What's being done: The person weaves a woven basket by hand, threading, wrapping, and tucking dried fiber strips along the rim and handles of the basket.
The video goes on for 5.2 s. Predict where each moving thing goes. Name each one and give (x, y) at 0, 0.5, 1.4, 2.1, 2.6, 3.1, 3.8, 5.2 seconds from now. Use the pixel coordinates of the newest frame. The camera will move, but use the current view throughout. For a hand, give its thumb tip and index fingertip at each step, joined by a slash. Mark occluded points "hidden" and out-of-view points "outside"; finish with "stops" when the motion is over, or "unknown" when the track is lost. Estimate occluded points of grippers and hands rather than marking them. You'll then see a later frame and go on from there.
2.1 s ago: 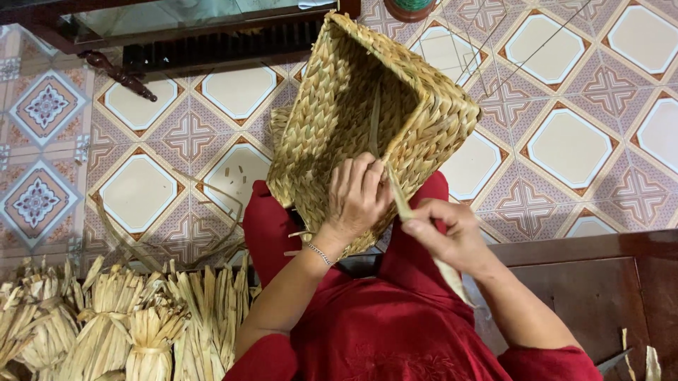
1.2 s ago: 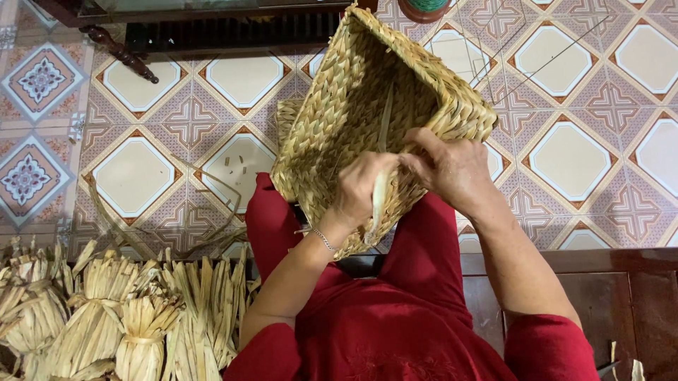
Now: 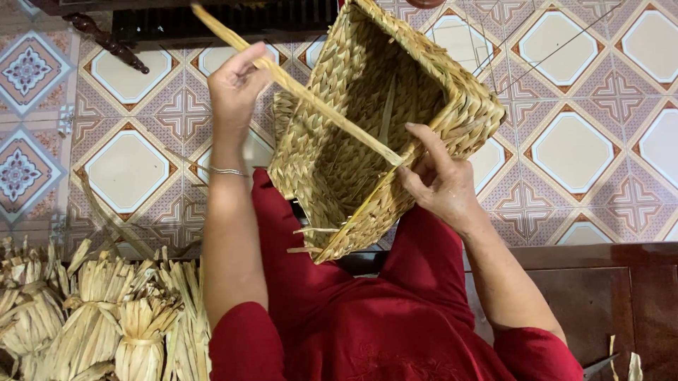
long pale dried fiber strip: (299, 90) (313, 116) (335, 103) (327, 128) (419, 194) (444, 219) (426, 204) (303, 110)
left hand: (265, 67)/(249, 40) (327, 113)/(345, 136) (392, 161)/(389, 146) (389, 165)/(390, 155) (393, 164)/(397, 155) (400, 169)/(398, 156) (387, 166)/(392, 148) (279, 91)/(252, 72)
right hand: (403, 169)/(410, 125) (405, 168)/(414, 121) (405, 165)/(427, 153) (403, 172)/(410, 178) (489, 247)/(492, 247) (490, 259)/(495, 263) (412, 197)/(428, 202) (397, 175)/(402, 132)

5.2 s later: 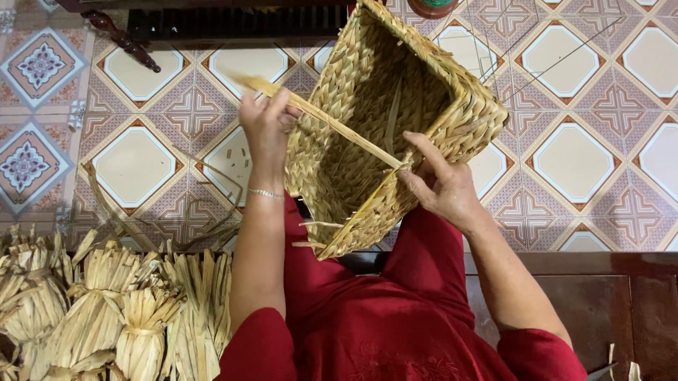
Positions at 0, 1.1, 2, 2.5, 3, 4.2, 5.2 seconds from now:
long pale dried fiber strip: (312, 110) (315, 133) (328, 132) (414, 207) (430, 223) (393, 206) (317, 114)
left hand: (290, 91)/(264, 73) (382, 169)/(378, 158) (387, 165)/(391, 162) (387, 174)/(392, 165) (391, 175)/(394, 164) (391, 164)/(393, 167) (296, 113)/(288, 91)
right hand: (403, 175)/(409, 133) (400, 178)/(428, 131) (397, 176)/(407, 182) (478, 269)/(480, 269) (464, 271)/(468, 237) (412, 170)/(406, 149) (400, 175)/(414, 183)

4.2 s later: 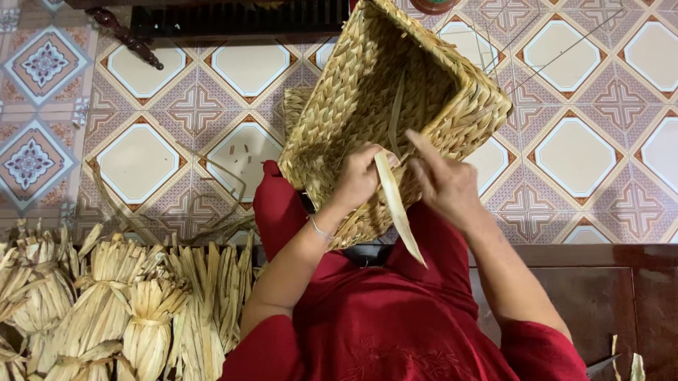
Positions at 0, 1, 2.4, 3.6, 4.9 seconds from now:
long pale dried fiber strip: (394, 201) (318, 110) (341, 115) (452, 211) (398, 215)
left hand: (392, 159)/(394, 162) (298, 109)/(289, 87) (390, 162)/(392, 150) (389, 176)/(395, 167) (398, 197)/(387, 167)
right hand: (413, 164)/(407, 144) (401, 170)/(415, 177) (402, 171)/(411, 167) (520, 243)/(522, 249) (388, 219)/(400, 218)

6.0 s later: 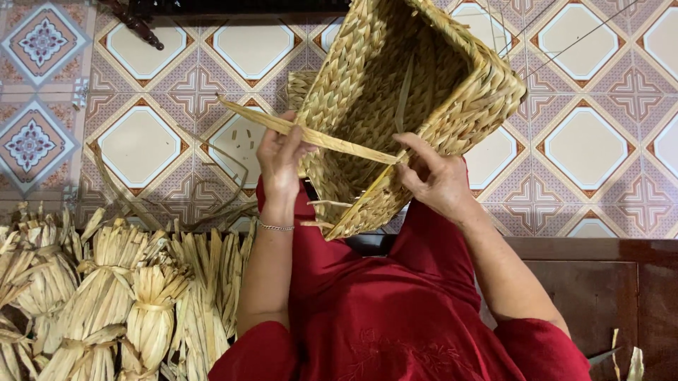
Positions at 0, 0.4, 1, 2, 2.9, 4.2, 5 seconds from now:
long pale dried fiber strip: (307, 133) (297, 129) (312, 133) (351, 123) (425, 217) (328, 154) (316, 132)
left hand: (300, 129)/(299, 115) (274, 117)/(225, 97) (302, 115)/(314, 122) (391, 163)/(389, 147) (386, 173)/(391, 159) (338, 155)/(342, 144) (310, 118)/(316, 123)
right hand: (402, 164)/(398, 139) (403, 157)/(403, 144) (400, 168)/(416, 173) (396, 171)/(406, 166) (457, 259)/(467, 253) (409, 176)/(417, 176) (400, 168)/(414, 177)

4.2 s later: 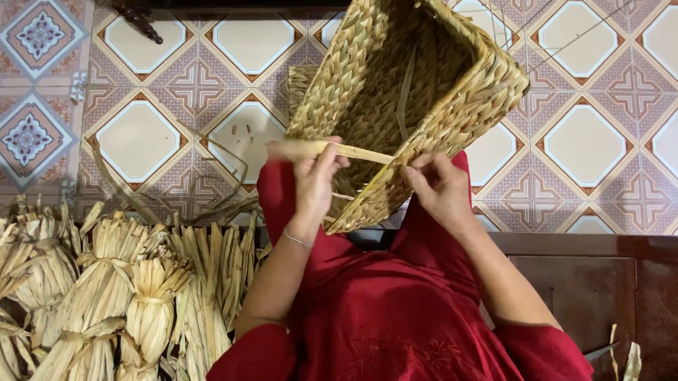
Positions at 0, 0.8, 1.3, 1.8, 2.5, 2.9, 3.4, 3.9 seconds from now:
long pale dried fiber strip: (326, 149) (314, 127) (336, 130) (344, 124) (422, 217) (410, 210) (407, 230) (322, 187)
left hand: (336, 150)/(340, 139) (308, 113)/(314, 118) (378, 158)/(376, 146) (382, 160)/(386, 142) (380, 175)/(387, 167) (388, 172)/(386, 164) (383, 176)/(379, 148) (360, 168)/(368, 164)
right hand: (407, 172)/(415, 171) (399, 163)/(413, 173) (396, 163)/(413, 167) (388, 174)/(400, 169) (471, 265)/(467, 261) (401, 210)/(410, 203) (389, 218)/(408, 225) (408, 191)/(424, 174)

